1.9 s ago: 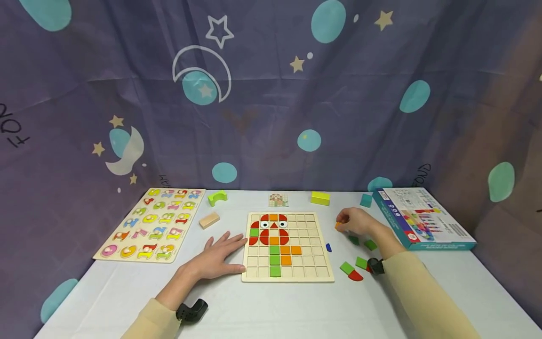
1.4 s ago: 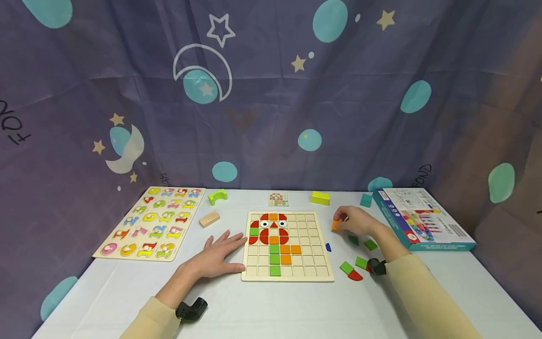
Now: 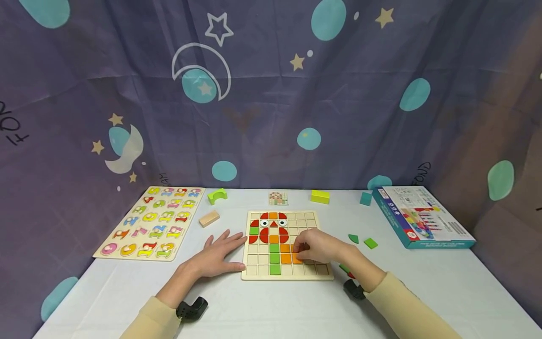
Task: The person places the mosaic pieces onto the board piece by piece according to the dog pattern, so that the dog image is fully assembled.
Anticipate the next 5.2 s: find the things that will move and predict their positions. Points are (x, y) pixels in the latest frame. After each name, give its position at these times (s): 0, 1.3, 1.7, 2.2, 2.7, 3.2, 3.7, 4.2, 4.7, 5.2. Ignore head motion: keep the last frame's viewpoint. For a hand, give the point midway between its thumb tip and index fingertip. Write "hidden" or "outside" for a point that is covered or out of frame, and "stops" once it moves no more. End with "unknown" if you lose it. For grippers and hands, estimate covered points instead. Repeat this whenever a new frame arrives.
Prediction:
teal quarter-circle tile: (353, 238) (353, 237) (352, 238) (350, 241) (340, 231) (315, 239) (305, 246) stops
right hand: (304, 258) (362, 238) (361, 242) (358, 245) (345, 234) (321, 242) (310, 247) stops

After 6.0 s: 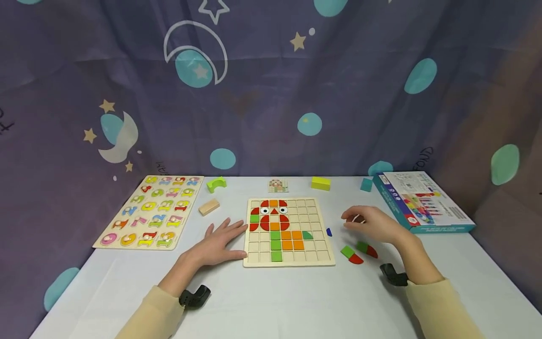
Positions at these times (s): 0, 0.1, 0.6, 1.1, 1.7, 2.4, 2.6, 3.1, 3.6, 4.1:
green square tile: (362, 247) (362, 247) (362, 247) (362, 246) (360, 247) (352, 235) (340, 237) (311, 241) (310, 244) (309, 246)
right hand: (351, 224) (355, 227) (365, 241) (368, 249) (366, 250) (358, 233) (347, 235) (318, 238) (318, 243) (334, 236)

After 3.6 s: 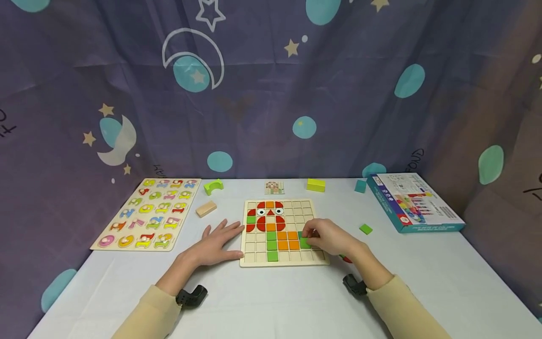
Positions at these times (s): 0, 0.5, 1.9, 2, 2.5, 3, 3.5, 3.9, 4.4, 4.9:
green square tile: (342, 251) (342, 251) (345, 239) (345, 239) (329, 237) (307, 250) (307, 251) (307, 255) stops
right hand: (313, 242) (328, 236) (351, 243) (351, 242) (334, 237) (314, 250) (314, 250) (314, 254) (328, 240) (360, 247)

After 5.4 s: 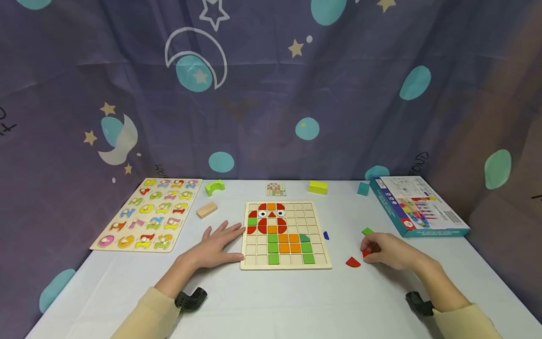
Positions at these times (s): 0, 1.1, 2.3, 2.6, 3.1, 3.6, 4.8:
red quarter-circle tile: (367, 252) (300, 210) (291, 214) stops
green square tile: (368, 231) (368, 231) (368, 231) (368, 231) (368, 231) (369, 232) (316, 219)
right hand: (371, 259) (306, 208) (296, 213) (302, 209) (340, 216) (371, 232) (325, 218)

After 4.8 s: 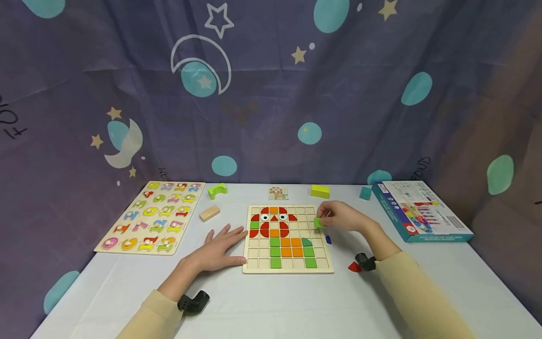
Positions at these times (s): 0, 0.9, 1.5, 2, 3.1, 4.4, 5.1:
green square tile: (318, 222) (295, 223) stops
red quarter-circle tile: (354, 267) (354, 267) (354, 267) (354, 267) (354, 266) (321, 241) (303, 232)
right hand: (327, 222) (302, 222) (301, 223) (320, 225) (361, 270) (326, 238) (307, 230)

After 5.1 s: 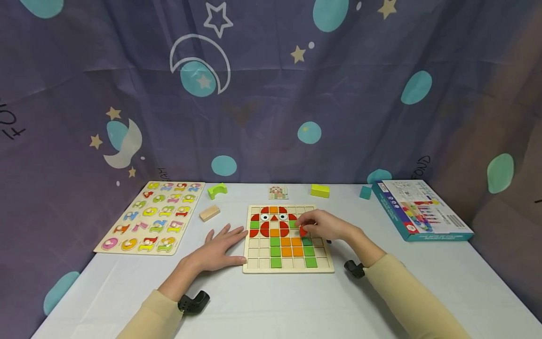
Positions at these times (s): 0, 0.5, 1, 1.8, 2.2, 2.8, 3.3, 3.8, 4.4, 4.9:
right hand: (307, 229) (307, 232) (304, 230) (303, 233) (304, 233) (310, 227) (327, 228) (338, 239) (338, 243) (342, 244)

